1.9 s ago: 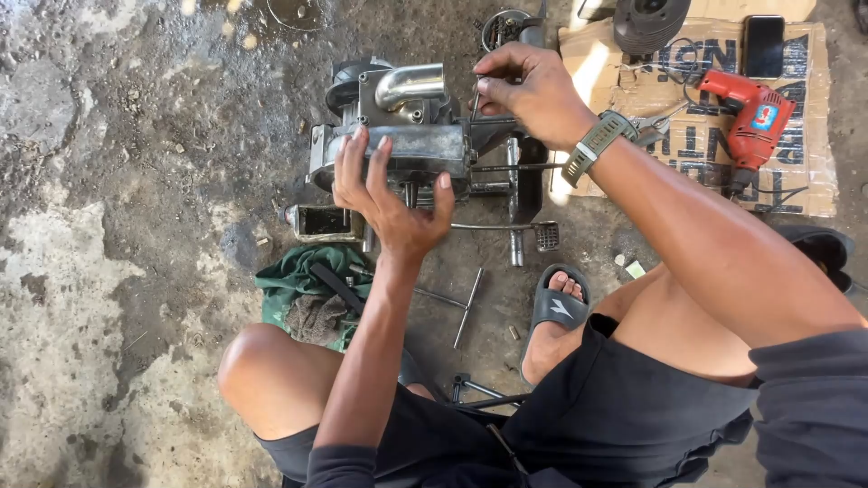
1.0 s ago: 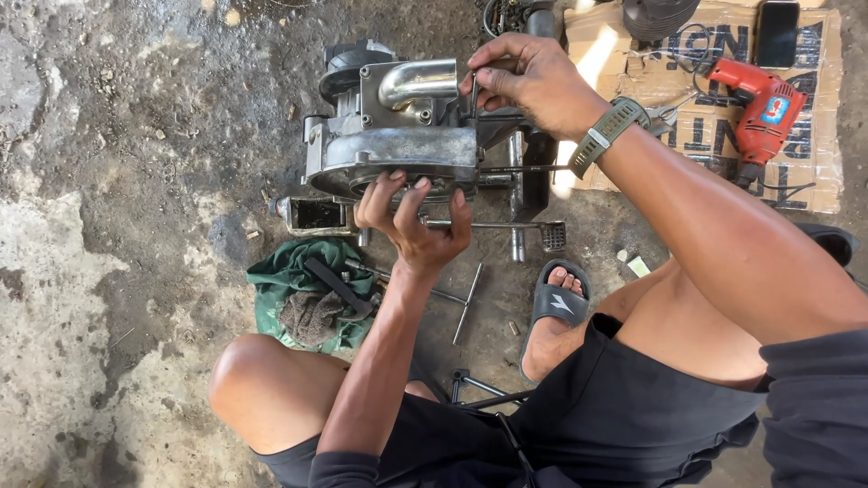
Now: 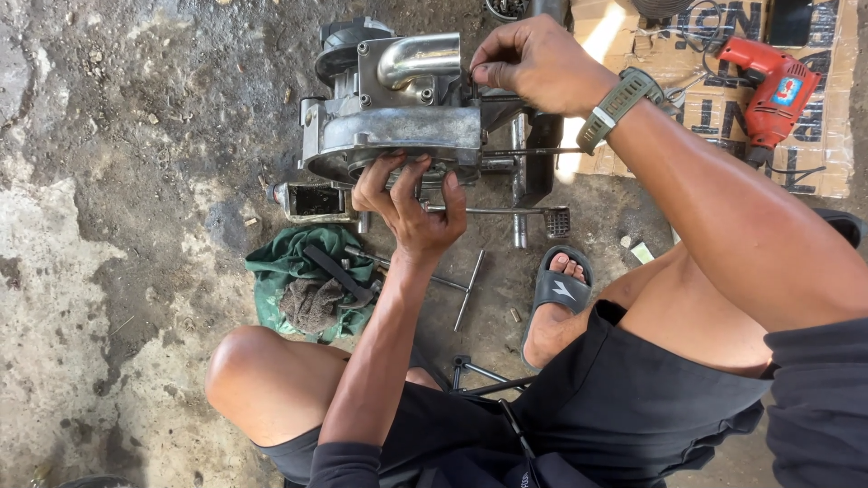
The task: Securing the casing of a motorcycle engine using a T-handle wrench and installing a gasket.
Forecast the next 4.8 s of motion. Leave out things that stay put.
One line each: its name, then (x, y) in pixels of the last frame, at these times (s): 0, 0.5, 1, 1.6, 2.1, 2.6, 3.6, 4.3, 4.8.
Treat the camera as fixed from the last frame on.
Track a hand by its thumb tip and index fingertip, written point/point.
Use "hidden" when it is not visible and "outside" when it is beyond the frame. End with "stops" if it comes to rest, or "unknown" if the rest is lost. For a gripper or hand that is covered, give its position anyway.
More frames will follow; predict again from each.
gray-brown rag: (311, 305) (311, 305) (311, 305) (311, 305) (326, 318) (324, 320) (329, 285) (403, 251) (421, 253)
left hand: (449, 174)/(424, 163) (450, 177)/(430, 164) (384, 214)/(374, 197) (253, 250)/(254, 248) (286, 273)/(278, 275) (273, 270)/(271, 269) (312, 297)/(296, 301) (361, 254)/(366, 292) (395, 259)/(404, 286)
right hand: (473, 75)/(473, 75) (475, 92)/(473, 96) (471, 97)/(467, 97) (387, 324)/(391, 328) (289, 201)/(289, 199) (298, 189)/(296, 194) (296, 242)/(297, 239) (399, 281)/(395, 275) (423, 289)/(423, 275)

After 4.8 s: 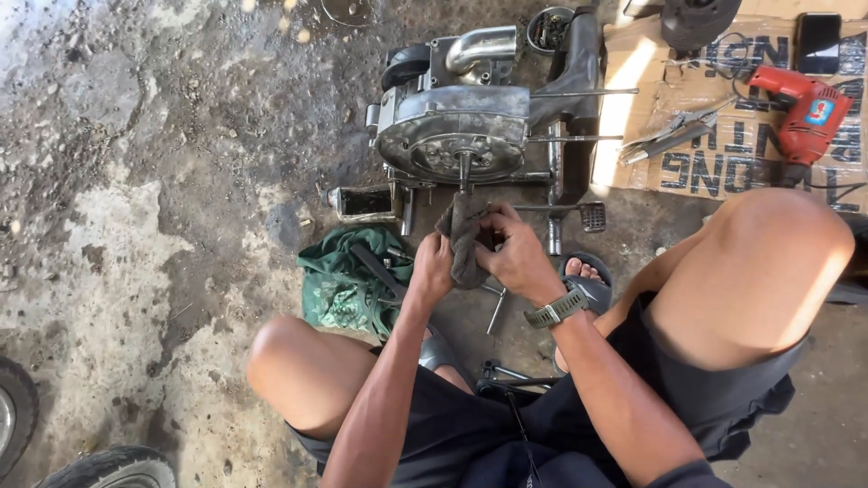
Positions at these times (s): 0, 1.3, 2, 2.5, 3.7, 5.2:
gray-brown rag: (465, 239) (472, 236) (435, 235) (365, 246) hidden hidden
small metal nut: hidden hidden (467, 219) (469, 212) (543, 136) hidden
left hand: (448, 224)/(453, 254) (457, 228)/(448, 236) (410, 213)/(420, 212) (350, 222)/(341, 227) (605, 46)/(580, 48) (604, 78)/(582, 42)
right hand: (473, 247)/(474, 234) (471, 228)/(479, 228) (473, 222)/(467, 211) (475, 213)/(472, 203) (548, 138)/(547, 133) (542, 125)/(547, 124)

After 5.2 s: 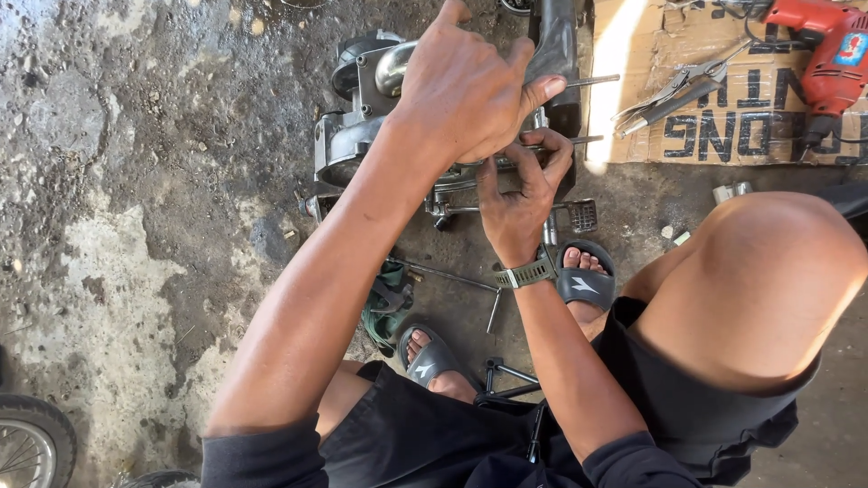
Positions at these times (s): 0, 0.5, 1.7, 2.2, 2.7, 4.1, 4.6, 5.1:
left hand: (553, 89)/(528, 38) (552, 89)/(530, 38) (556, 87)/(514, 50) (552, 90)/(524, 42) (543, 84)/(504, 71) outside/(476, 59) outside/(475, 70) unknown
right hand: (486, 152)/(493, 148) (485, 152)/(495, 149) (486, 151)/(492, 147) (492, 160)/(494, 155) (488, 171)/(488, 161) (482, 177)/(481, 144) (482, 178)/(483, 146) (421, 268)/(421, 270)

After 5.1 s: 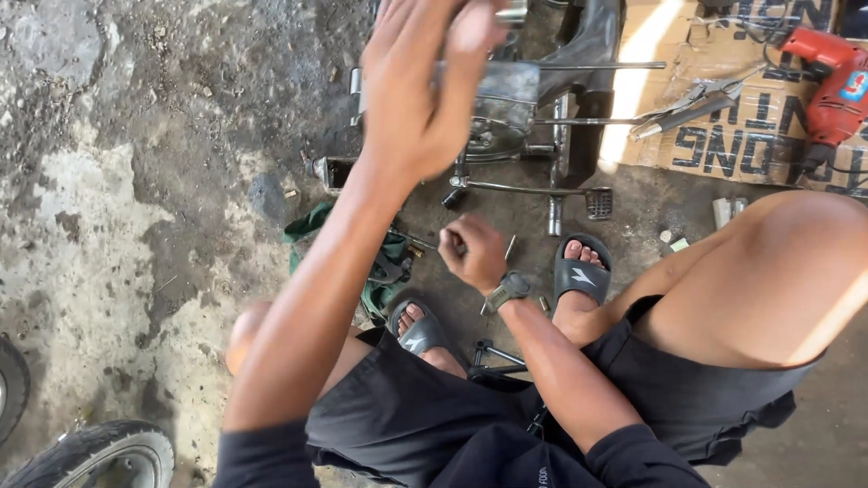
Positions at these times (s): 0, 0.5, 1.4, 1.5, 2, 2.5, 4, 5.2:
T-handle socket wrench: (429, 245) (430, 255) (491, 283) (502, 291) (552, 287) (546, 279) (532, 270) (526, 267)
right hand: (447, 230)/(446, 232) (453, 265)/(458, 260) (506, 315)/(513, 313) (514, 320)/(516, 313) (550, 310)/(545, 314) (543, 283)/(533, 295) (524, 258)/(525, 270) (522, 245)/(515, 259)

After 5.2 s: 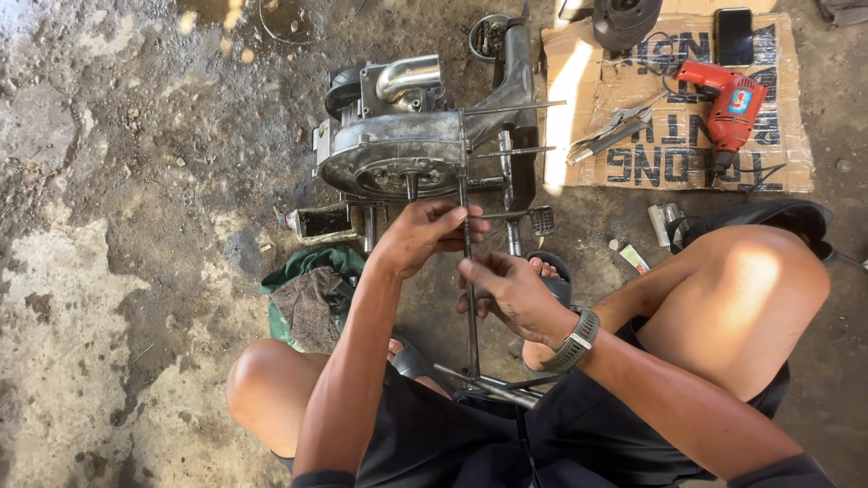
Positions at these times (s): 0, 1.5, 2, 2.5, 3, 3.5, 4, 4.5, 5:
left hand: (470, 206)/(478, 212) (420, 342)/(476, 348) (496, 380)/(491, 346) (442, 169)/(478, 175) (466, 168)/(484, 175) (468, 186)/(491, 188) (467, 187)/(488, 190) (471, 204)/(487, 208) (473, 202)/(488, 202)
right hand: (463, 259)/(460, 273) (470, 270)/(464, 285) (461, 256)/(466, 259) (460, 252)/(467, 263) (502, 377)/(488, 351) (497, 359)/(471, 380) (472, 389)/(491, 365) (520, 370)/(527, 365) (467, 343)/(483, 305)

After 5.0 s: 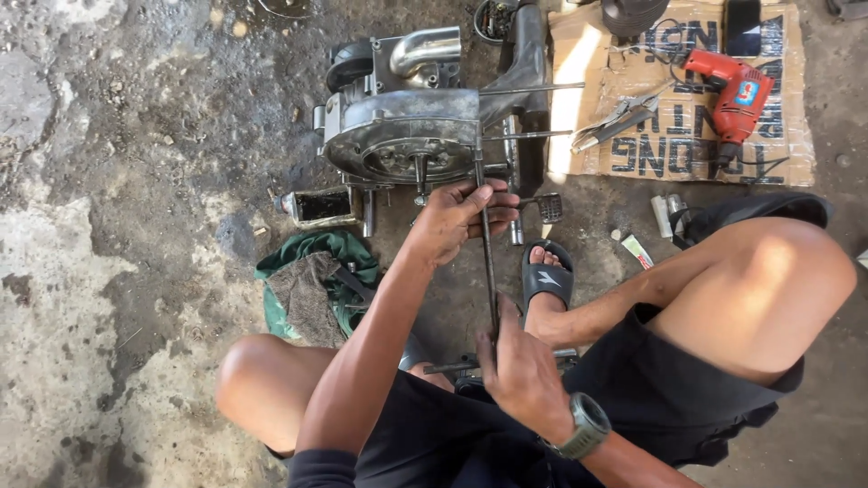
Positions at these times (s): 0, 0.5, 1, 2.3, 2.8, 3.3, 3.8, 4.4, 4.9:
T-handle socket wrench: (488, 260) (487, 259) (489, 258) (484, 277) (486, 284) (481, 280) (488, 289) (496, 288) (489, 282)
left hand: (489, 187)/(504, 188) (479, 153)/(498, 154) (478, 151)/(496, 155) (480, 158)/(493, 161) (486, 162)/(496, 166) stops
right hand: (481, 332)/(497, 293) (495, 303)/(462, 289) (488, 356)/(460, 296) (505, 371)/(482, 323) (507, 354)/(466, 357) (497, 370)/(492, 381) (498, 375)/(489, 333) (479, 360)/(513, 313) (504, 318)/(469, 317)

